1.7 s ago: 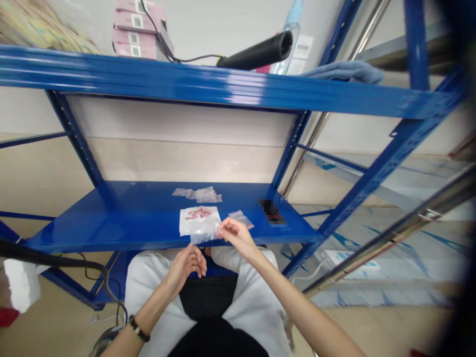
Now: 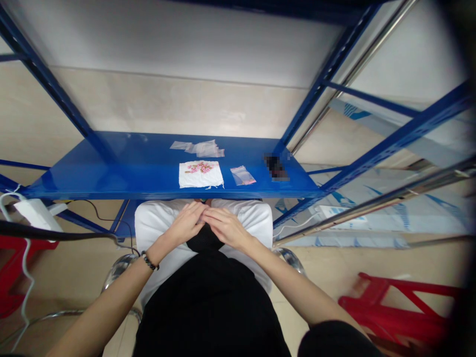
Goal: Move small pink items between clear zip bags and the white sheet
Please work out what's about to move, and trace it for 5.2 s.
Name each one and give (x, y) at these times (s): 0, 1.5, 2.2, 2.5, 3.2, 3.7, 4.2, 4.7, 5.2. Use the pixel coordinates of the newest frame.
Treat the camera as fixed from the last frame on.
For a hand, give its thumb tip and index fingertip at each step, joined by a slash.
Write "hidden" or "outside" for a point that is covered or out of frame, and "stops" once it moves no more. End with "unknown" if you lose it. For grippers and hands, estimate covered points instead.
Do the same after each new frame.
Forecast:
clear zip bag: hidden hidden (186, 202) (183, 213) (182, 212) (185, 206) (183, 206) (186, 209) (186, 210)
left hand: (203, 219)/(211, 212) (207, 228)/(216, 224) (195, 202)/(194, 202) (191, 194)/(188, 200) (198, 199)/(194, 201) (199, 200)/(194, 201) (198, 197)/(195, 201) (199, 203)/(197, 203) (198, 201)/(195, 203)
right hand: (212, 224)/(201, 219) (204, 237)/(196, 232) (193, 201)/(186, 197) (198, 167)/(197, 168) (197, 167)/(196, 169) (191, 181)/(189, 183) (195, 169)/(196, 170) (198, 167)/(197, 170) (184, 197)/(183, 198)

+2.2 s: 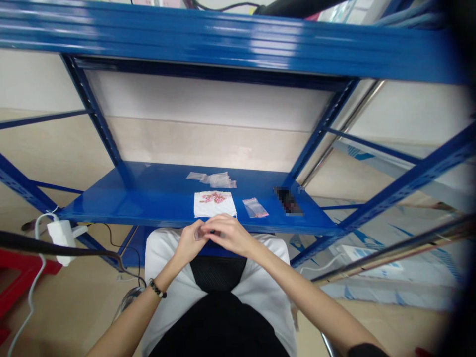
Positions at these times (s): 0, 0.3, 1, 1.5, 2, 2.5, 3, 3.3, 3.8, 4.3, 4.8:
clear zip bag: (201, 234) (197, 245) (196, 244) (199, 238) (197, 238) (199, 241) stops
left hand: (209, 235)/(208, 234) (206, 226)/(203, 231) (213, 231)/(208, 233) (213, 233)/(208, 233) (213, 229)/(209, 233) (213, 236)/(210, 235) (212, 233)/(209, 235) (210, 228)/(208, 232) (208, 226)/(207, 232) stops
right hand: (209, 233)/(202, 229) (212, 199)/(211, 199) (211, 199)/(210, 200) (206, 213)/(204, 214) (208, 200)/(209, 201) (211, 198)/(211, 201) (199, 228)/(198, 230) (205, 207)/(204, 210) (210, 196)/(210, 197) (206, 200)/(207, 200) (208, 200)/(208, 200)

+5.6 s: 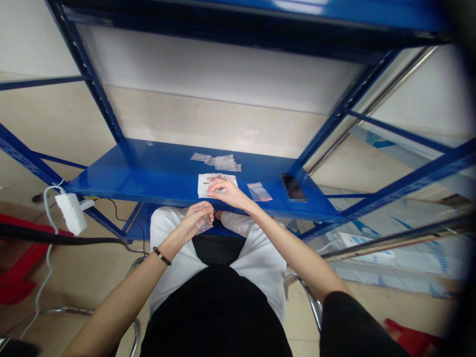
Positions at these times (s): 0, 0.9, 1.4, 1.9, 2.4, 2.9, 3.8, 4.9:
right hand: (209, 195)/(209, 197) (210, 183)/(211, 183) (209, 185)/(208, 186) (202, 205)/(203, 206) (204, 203)/(203, 205) (209, 190)/(206, 192) (217, 187)/(212, 187) (211, 182)/(210, 182)

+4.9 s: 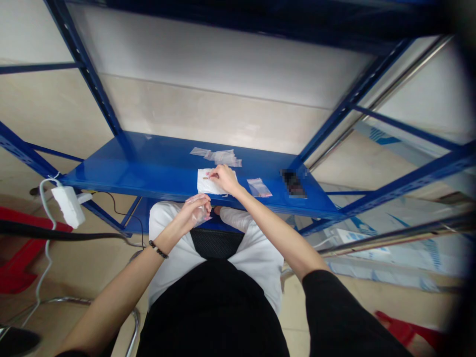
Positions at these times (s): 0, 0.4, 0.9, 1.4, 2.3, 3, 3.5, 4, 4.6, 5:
clear zip bag: (201, 214) (199, 213) (201, 216) (205, 220) (204, 221) (203, 215) (204, 219) (211, 227) (223, 220) (226, 213)
small pink item: hidden hidden hidden hidden (205, 178) (205, 176) (204, 197) hidden hidden hidden
left hand: (209, 199)/(210, 200) (207, 198)/(208, 198) (212, 202)/(213, 202) (219, 209)/(218, 210) (220, 211)/(217, 214) (212, 199)/(213, 202) (219, 211)/(216, 210) (224, 218)/(224, 217) (234, 234)/(236, 228) (233, 225)/(231, 223)
right hand: (211, 177)/(210, 177) (209, 175)/(209, 176) (214, 182)/(213, 183) (210, 201)/(210, 202) (212, 178)/(208, 181) (205, 176)/(205, 177) (205, 196)/(205, 197) (219, 210)/(214, 208) (232, 211)/(231, 209) (240, 204)/(239, 198)

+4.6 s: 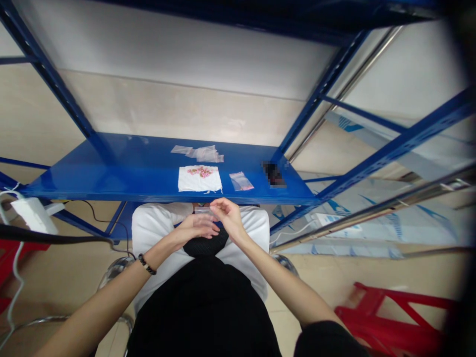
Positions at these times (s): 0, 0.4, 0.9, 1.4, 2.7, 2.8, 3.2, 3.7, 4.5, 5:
left hand: (214, 230)/(217, 223) (214, 220)/(213, 219) (213, 221)/(213, 220) (206, 209)/(207, 213) (198, 204)/(198, 207) (198, 204)/(198, 207) (198, 203)/(199, 206) (204, 208)/(205, 214) (207, 209)/(206, 218) (207, 211)/(206, 218)
right hand: (212, 206)/(212, 205) (219, 199)/(219, 193) (219, 203)/(212, 209) (218, 204)/(217, 209) (216, 205)/(215, 213) (216, 205)/(215, 214) (217, 204)/(216, 212) (211, 210)/(212, 217) (209, 213)/(210, 221) (208, 213)/(209, 221)

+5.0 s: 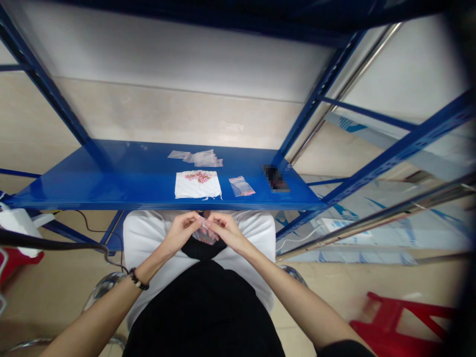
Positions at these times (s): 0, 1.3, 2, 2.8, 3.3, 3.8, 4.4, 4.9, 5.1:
clear zip bag: (206, 233) (204, 230) (202, 231) (205, 229) (206, 232) (248, 184) (238, 188) stops
left hand: (205, 220)/(204, 227) (200, 215)/(199, 222) (200, 215)/(201, 221) (203, 217)/(202, 229) (202, 216)/(208, 228) (198, 214)/(212, 221) (210, 237)/(209, 246) (213, 245)/(209, 250) (212, 242)/(208, 248)
right hand: (205, 222)/(208, 231) (208, 217)/(209, 228) (206, 219)/(204, 227) (210, 217)/(212, 225) (211, 216)/(210, 223) (254, 172)/(252, 178) (221, 163)/(219, 158) (204, 155)/(201, 156) (206, 149)/(205, 151)

